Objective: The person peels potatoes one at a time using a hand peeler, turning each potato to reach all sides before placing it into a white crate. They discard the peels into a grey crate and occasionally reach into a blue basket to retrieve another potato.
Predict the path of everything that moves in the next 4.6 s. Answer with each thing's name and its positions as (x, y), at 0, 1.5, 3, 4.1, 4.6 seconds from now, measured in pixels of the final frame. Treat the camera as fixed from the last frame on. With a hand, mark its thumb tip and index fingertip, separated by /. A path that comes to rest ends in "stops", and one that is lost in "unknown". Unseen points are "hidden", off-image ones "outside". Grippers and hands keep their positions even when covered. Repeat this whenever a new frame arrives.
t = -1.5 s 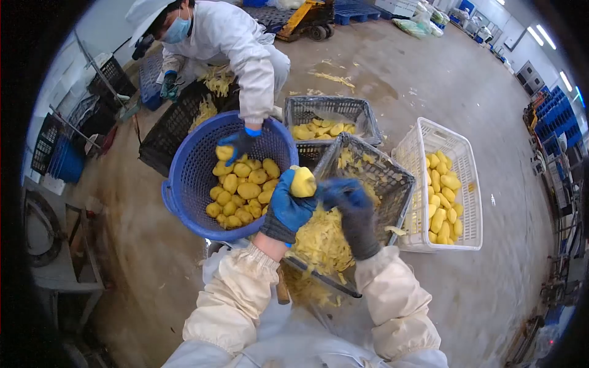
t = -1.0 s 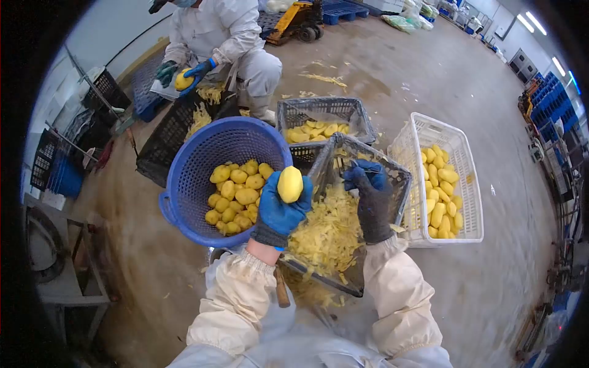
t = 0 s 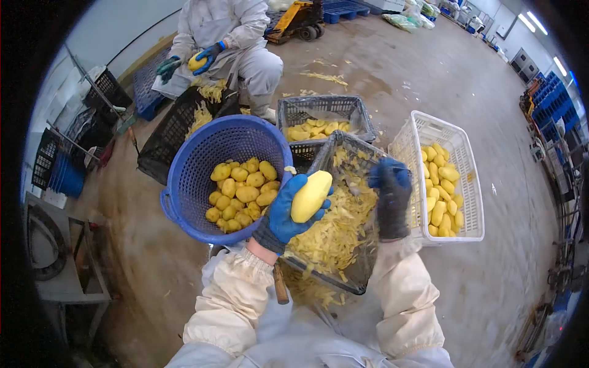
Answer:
metal hand peeler: (375, 169) (400, 183) (322, 186) (319, 183) (337, 183)
long yellow potato: (311, 196) (478, 206) hidden hidden hidden
oblong yellow potato: hidden hidden hidden (258, 188) (303, 211)
left hand: (299, 179)/(321, 176) (359, 237)/(363, 227) (235, 191)/(242, 184) (267, 181)/(268, 182) (298, 192)/(309, 179)
right hand: (373, 171)/(372, 169) (395, 185)/(394, 185) (328, 183)/(328, 185) (327, 177)/(328, 178) (334, 185)/(335, 183)

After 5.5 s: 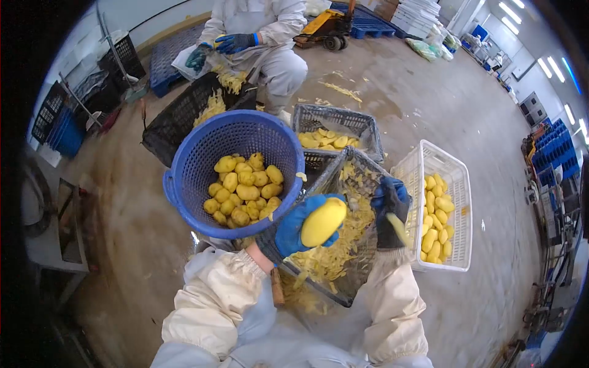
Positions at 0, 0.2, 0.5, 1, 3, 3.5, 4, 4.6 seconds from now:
metal hand peeler: (382, 187) (310, 226) (316, 217) (330, 203) (379, 189) (378, 196) (370, 187) (319, 220)
oblong yellow potato: (323, 222) (314, 206) (314, 206) (315, 217) (321, 215) (331, 213) (323, 210) (314, 207)
left hand: (315, 193)/(335, 197) (306, 188)/(324, 187) (309, 184)/(331, 190) (314, 190)/(333, 198) (320, 201)/(329, 195) (332, 225)/(339, 188) (320, 200)/(327, 187) (308, 185)/(330, 189)
right hand: (376, 184)/(372, 186) (330, 213)/(329, 212) (339, 209)/(338, 207) (338, 206)/(338, 206) (372, 186)/(372, 188) (375, 192)/(367, 192) (372, 188)/(366, 193) (334, 214)/(332, 210)

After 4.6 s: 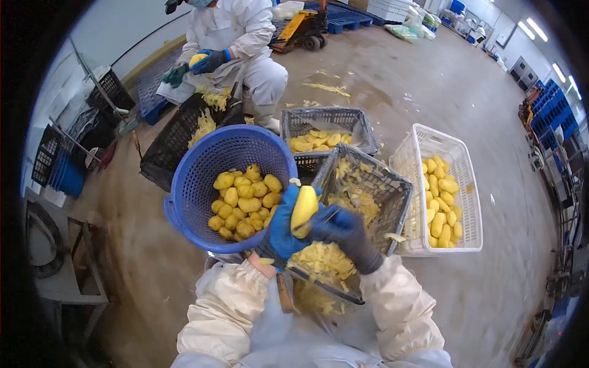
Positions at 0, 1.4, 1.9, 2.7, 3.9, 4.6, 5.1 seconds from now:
metal hand peeler: (309, 224) (334, 203) (350, 195) (367, 192) (317, 202) (326, 196) (335, 196)
oblong yellow potato: (304, 211) (321, 223) (317, 215) (320, 224) (299, 192) (303, 195) (306, 199)
left hand: (294, 191)/(318, 191) (314, 205)/(332, 212) (304, 190)/(329, 200) (309, 199)/(328, 195) (287, 178)/(303, 178) (290, 179)/(316, 179) (300, 183)/(314, 184)
right hand: (323, 216)/(322, 212) (350, 190)/(347, 197) (361, 189)/(356, 190) (364, 186)/(359, 191) (324, 205)/(324, 200) (345, 189)/(341, 192) (351, 191)/(346, 193)

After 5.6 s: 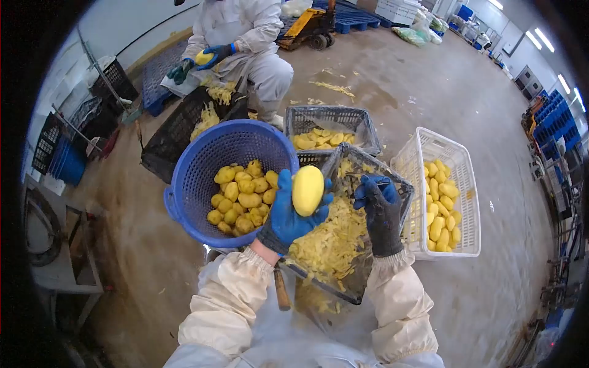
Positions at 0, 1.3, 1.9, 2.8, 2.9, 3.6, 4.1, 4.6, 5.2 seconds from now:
metal hand peeler: (358, 184) (366, 205) (328, 197) (339, 190) (338, 193) (364, 187) (306, 220) (366, 185) (301, 223)
plump yellow potato with brown spots: hidden hidden hidden (242, 220) (251, 207) (308, 208) (311, 208) (316, 217) (312, 206)
left hand: (289, 175)/(317, 175) (280, 180)/(283, 182) (241, 228)/(244, 220) (267, 210)/(277, 209) (265, 196)/(277, 197) (295, 188)/(316, 189) (296, 187)/(314, 190) (302, 194)/(318, 196) (298, 190)/(314, 189)
right hand: (372, 181)/(368, 180) (380, 197)/(377, 199) (337, 189)/(338, 192) (348, 186)/(341, 189) (348, 186)/(342, 190) (361, 184)/(360, 186) (333, 204)/(336, 198) (356, 187)/(357, 188) (316, 218)/(318, 215)

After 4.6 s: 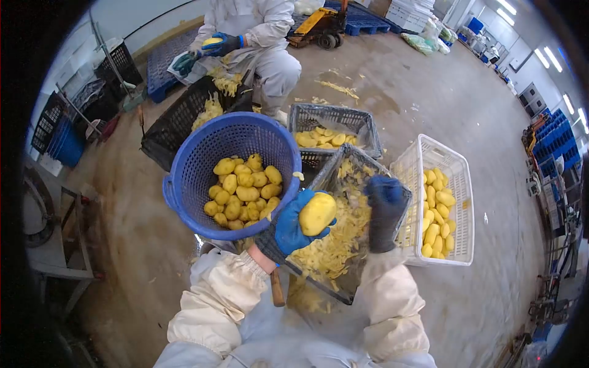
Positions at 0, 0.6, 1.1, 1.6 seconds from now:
metal hand peeler: (370, 187) (303, 220) (379, 189) (353, 197)
right hand: (359, 188)/(361, 189) (318, 215)/(320, 212) (377, 185)/(374, 187) (361, 191)/(357, 193)

